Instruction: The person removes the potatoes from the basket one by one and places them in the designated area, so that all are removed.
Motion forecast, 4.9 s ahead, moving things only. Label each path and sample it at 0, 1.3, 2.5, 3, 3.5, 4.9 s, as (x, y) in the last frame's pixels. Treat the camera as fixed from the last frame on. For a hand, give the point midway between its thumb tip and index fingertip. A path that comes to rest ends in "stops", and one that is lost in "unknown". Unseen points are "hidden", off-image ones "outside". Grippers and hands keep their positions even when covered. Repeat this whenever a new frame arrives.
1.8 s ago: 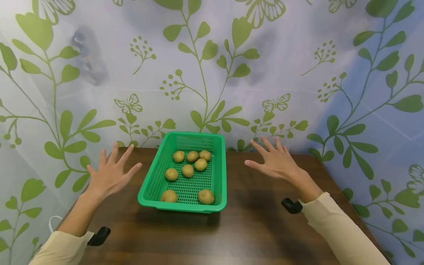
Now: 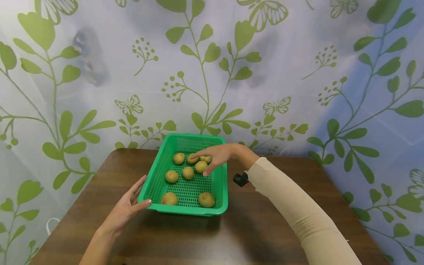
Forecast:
yellow potato: (206, 199) (206, 199) (206, 200) (206, 194) (203, 189) (222, 176)
right hand: (198, 166) (197, 194) (207, 203) (207, 197) (204, 190) (223, 176)

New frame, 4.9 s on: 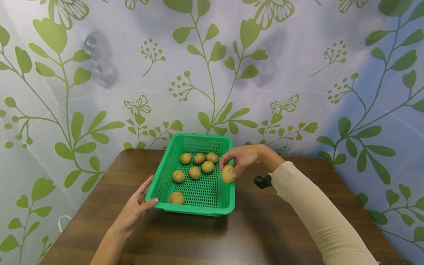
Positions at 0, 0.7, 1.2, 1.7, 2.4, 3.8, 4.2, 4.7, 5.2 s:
yellow potato: (228, 174) (241, 173) (245, 176) (252, 183) (249, 181) stops
right hand: (230, 175) (242, 174) (247, 176) (253, 183) (254, 177) (239, 159) (233, 157) (222, 160) (208, 164)

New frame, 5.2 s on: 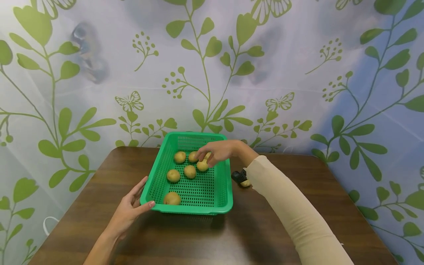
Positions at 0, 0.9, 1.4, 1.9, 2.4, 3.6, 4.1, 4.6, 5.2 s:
yellow potato: (172, 199) (172, 199) (172, 199) (172, 198) (176, 198) (171, 183) (179, 177) (193, 175) (212, 170)
right hand: (203, 163) (175, 183) (171, 196) (173, 203) (175, 202) (172, 185) (180, 179) (193, 177) (212, 171)

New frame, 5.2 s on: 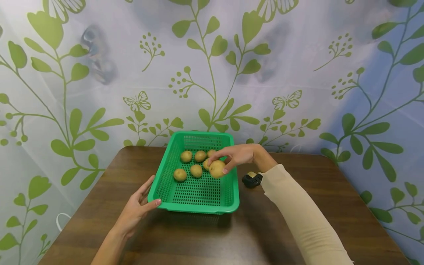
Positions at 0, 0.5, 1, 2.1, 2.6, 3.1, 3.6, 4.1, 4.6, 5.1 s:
yellow potato: (217, 169) (233, 166) (249, 168) (270, 183) stops
right hand: (218, 170) (233, 167) (250, 168) (272, 183) (272, 181) (273, 176) (270, 173) (261, 170) (249, 167) (238, 162)

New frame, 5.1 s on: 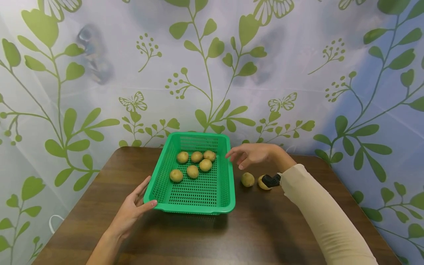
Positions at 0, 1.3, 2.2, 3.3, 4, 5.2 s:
yellow potato: (176, 176) (176, 176) (176, 175) (176, 183) (173, 174) (192, 168)
right hand: (235, 163) (194, 164) (175, 173) (176, 184) (173, 175) (192, 171)

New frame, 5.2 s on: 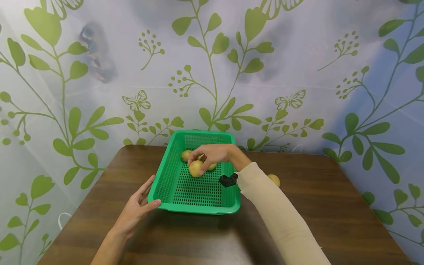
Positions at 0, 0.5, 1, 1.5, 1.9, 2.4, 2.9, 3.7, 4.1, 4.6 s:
yellow potato: (196, 169) (208, 166) (218, 166) (231, 165) (243, 165) (261, 168) (273, 170) (289, 177) (290, 183) (288, 187)
right hand: (196, 172) (208, 171) (219, 169) (232, 167) (244, 167) (262, 170) (275, 172) (291, 179) (292, 185) (289, 187)

